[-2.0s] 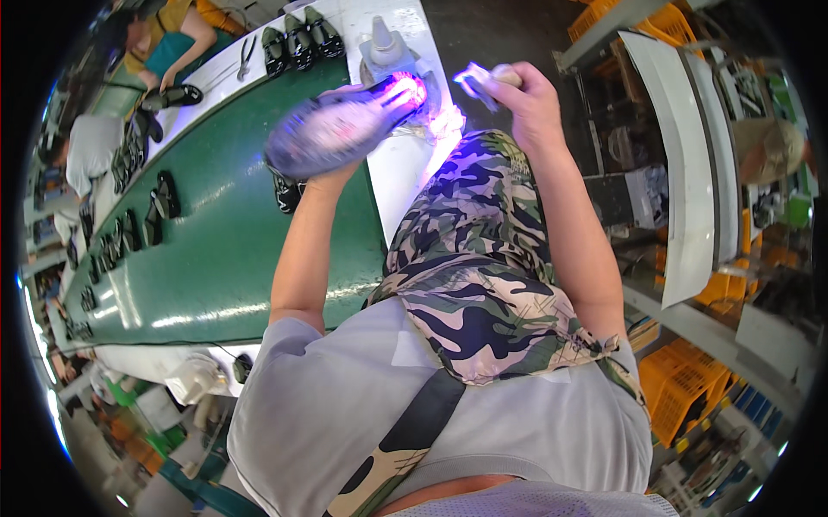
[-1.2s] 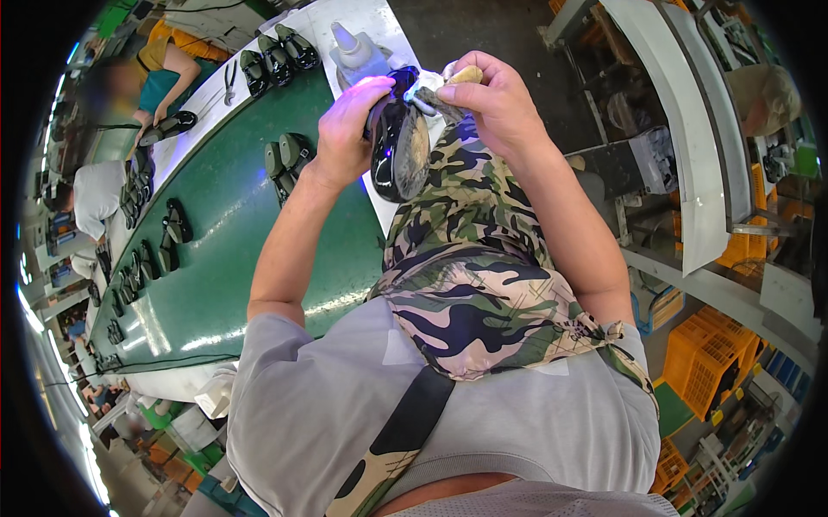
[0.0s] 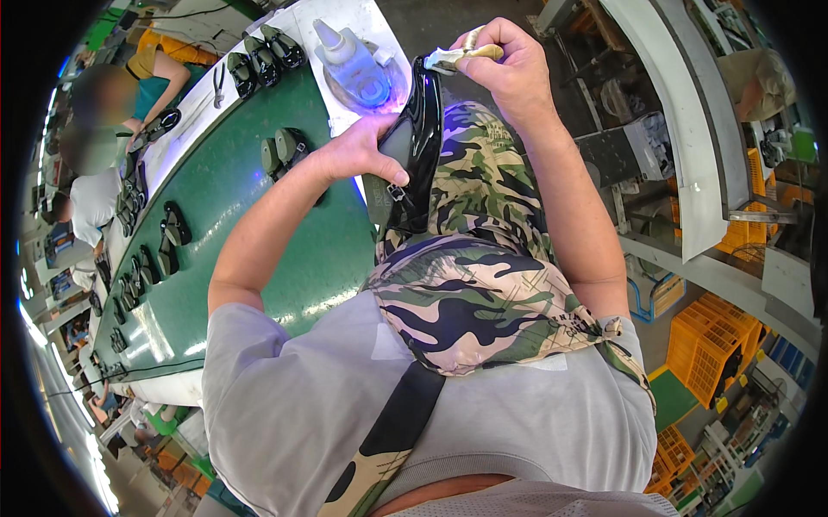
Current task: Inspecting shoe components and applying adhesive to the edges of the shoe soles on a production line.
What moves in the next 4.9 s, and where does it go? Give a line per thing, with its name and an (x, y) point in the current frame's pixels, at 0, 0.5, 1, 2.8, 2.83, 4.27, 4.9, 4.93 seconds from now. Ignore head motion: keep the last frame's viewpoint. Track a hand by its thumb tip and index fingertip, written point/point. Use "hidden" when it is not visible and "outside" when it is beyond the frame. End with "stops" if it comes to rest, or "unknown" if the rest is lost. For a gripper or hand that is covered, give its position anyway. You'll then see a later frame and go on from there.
cloth-wrapped adhesive brush: (461, 56) (452, 102) (506, 143) (567, 133) (569, 135) (472, 85) (376, 86) (377, 86)
black patent buckle shoe: (413, 149) (413, 143) (426, 126) (681, 13) (686, 19) (695, 51) stops
black patent buckle shoe: (291, 146) (291, 146) (291, 146) hidden hidden (281, 162) (296, 172) (298, 171)
left hand: (405, 183)/(421, 136) (408, 142)/(425, 122) (430, 115)/(442, 100) (700, 16)/(685, 1) (709, 18)/(691, 2) (279, 196)/(280, 172) (300, 160)/(283, 174) (301, 160)/(280, 173)
right hand: (462, 60)/(474, 55) (454, 108)/(466, 101) (506, 153)/(522, 148) (567, 134)/(570, 138) (568, 133)/(572, 138) (471, 82)/(478, 83) (386, 92)/(378, 86) (383, 92)/(377, 86)

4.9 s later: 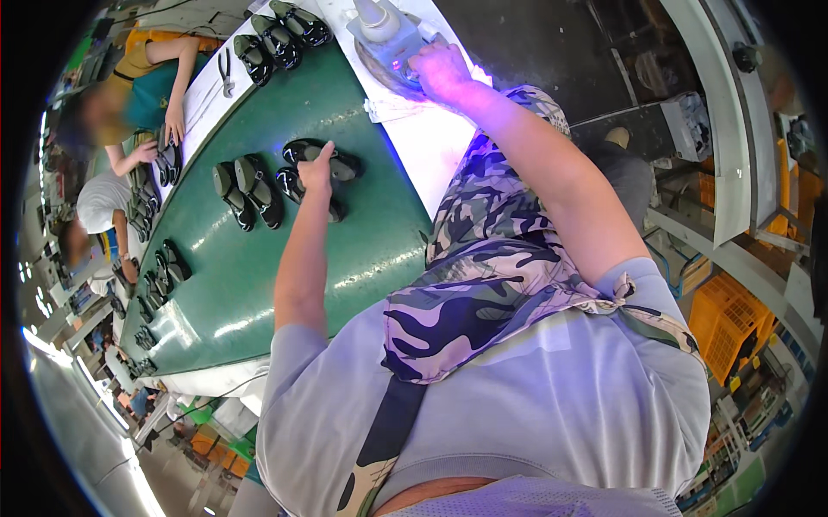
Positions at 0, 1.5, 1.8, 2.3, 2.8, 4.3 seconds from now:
cloth-wrapped adhesive brush: (411, 67) (511, 51) (517, 61) (552, 72) (570, 41) (605, 125)
black patent buckle shoe: (323, 159) (451, 141) (458, 138) (496, 114) (509, 140) (521, 79)
left hand: (327, 149)/(305, 163) (464, 131)/(455, 88) (462, 119)/(460, 78) (482, 128)/(486, 86) (493, 169)/(502, 122) (512, 85)/(507, 52)
right hand: (419, 73)/(411, 67) (508, 57)/(521, 50) (513, 67)/(522, 57) (549, 79)/(556, 68) (569, 49)/(581, 43) (606, 126)/(613, 126)

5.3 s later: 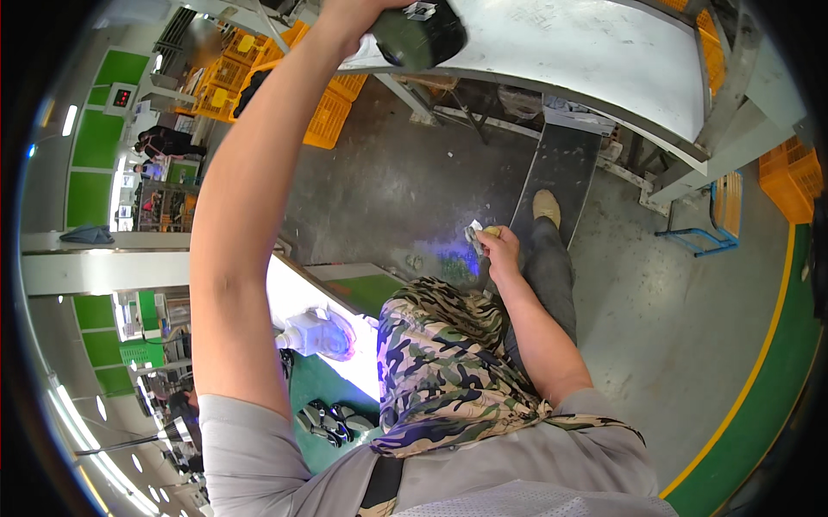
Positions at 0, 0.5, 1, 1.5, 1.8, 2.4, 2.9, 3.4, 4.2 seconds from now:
cloth-wrapped adhesive brush: (480, 235) (492, 222) (496, 240) (431, 253) (359, 304) (324, 332) (320, 357) (303, 354) (324, 364)
black patent buckle shoe: (418, 32) (424, 2) outside stops
black patent buckle shoe: (355, 406) (355, 406) (377, 392) (362, 384) (336, 366) (354, 386) (358, 368) (364, 356) (347, 372)
left hand: outside (349, 290)/(338, 273) (370, 392)/(374, 402) (349, 402)/(349, 390) (332, 387)/(316, 372) (331, 385)/(309, 380) (351, 378)/(325, 362) (366, 392)/(355, 367) (342, 400)/(347, 362)
right hand: (477, 233)/(485, 234) (490, 218)/(494, 218) (495, 235)/(498, 234) (428, 250)/(433, 245) (357, 303)/(361, 294) (324, 338)/(325, 327) (320, 361)/(320, 351) (307, 358)/(306, 352) (329, 367)/(328, 360)

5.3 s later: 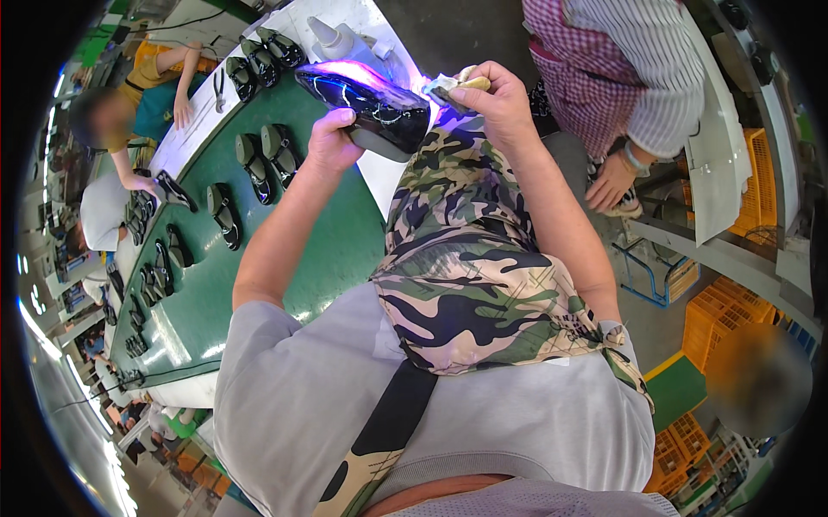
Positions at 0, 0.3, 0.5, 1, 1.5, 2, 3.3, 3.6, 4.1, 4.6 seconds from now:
cloth-wrapped adhesive brush: (454, 89) (468, 91) (476, 88) (549, 96) (558, 120) (554, 134) (559, 96) (547, 95) (554, 98) (509, 41)
black patent buckle shoe: (366, 109) (367, 93) (362, 81) outside hidden hidden hidden hidden hidden hidden
black patent buckle shoe: (281, 155) (281, 155) (281, 155) hidden hidden hidden (326, 230) (329, 240) (331, 208) (385, 77)
left hand: (348, 114)/(369, 83) (363, 113)/(368, 77) (381, 109)/(373, 70) (516, 16)/outside unknown
right hand: (455, 93)/(468, 87) (468, 93)/(482, 90) (473, 96)/(488, 93) (551, 97)/(557, 99) (559, 116)/(564, 122) (564, 122)/(567, 123) (569, 95)/(569, 95) (556, 92)/(556, 94) (561, 96)/(565, 99) (506, 43)/(522, 40)

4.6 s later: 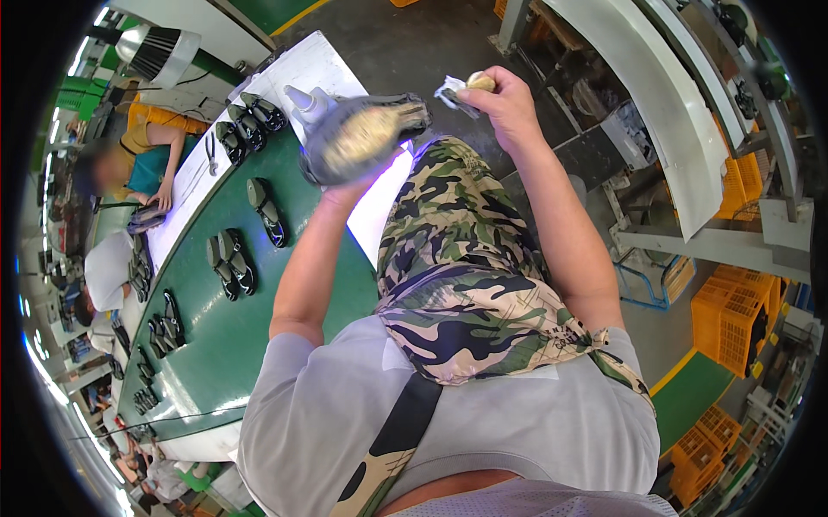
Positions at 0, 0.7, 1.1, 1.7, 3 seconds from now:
cloth-wrapped adhesive brush: (463, 89) (431, 98) (432, 80) (419, 115) (489, 127)
black patent buckle shoe: (362, 137) (397, 160) (409, 149) (398, 169) (386, 113)
left hand: (397, 146)/(380, 110) (397, 151)/(392, 117) (401, 194)/(399, 161) (392, 205)/(406, 170) (411, 140)/(393, 106)
right hand: (461, 92)/(474, 86) (429, 105)/(440, 95) (432, 90)/(445, 81) (421, 122)/(435, 114) (487, 129)/(497, 127)

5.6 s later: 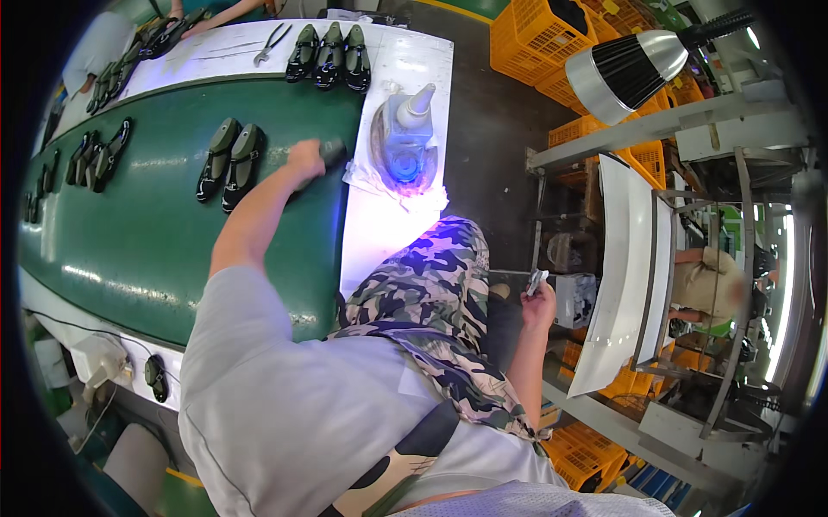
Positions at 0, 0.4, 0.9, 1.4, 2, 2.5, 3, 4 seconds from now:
cloth-wrapped adhesive brush: (536, 282) (515, 253) (512, 251) (502, 206) (497, 221) (543, 207) (519, 208) (506, 253)
black patent buckle shoe: (318, 160) (292, 218) (327, 202) (455, 235) (472, 256) (485, 241) (483, 261) (466, 222)
left hand: (321, 170)/(314, 155) (295, 243)/(285, 211) (312, 208)/(320, 194) (434, 227)/(446, 191) (445, 230)/(467, 203) (433, 261)/(452, 221) (451, 270)/(467, 229) (432, 191)/(445, 181)
right hand: (544, 282)/(543, 281) (523, 252)/(522, 253) (519, 249)/(522, 252) (498, 209)/(508, 207) (499, 219)/(505, 216) (541, 212)/(550, 212) (514, 211)/(527, 215) (504, 255)/(512, 257)

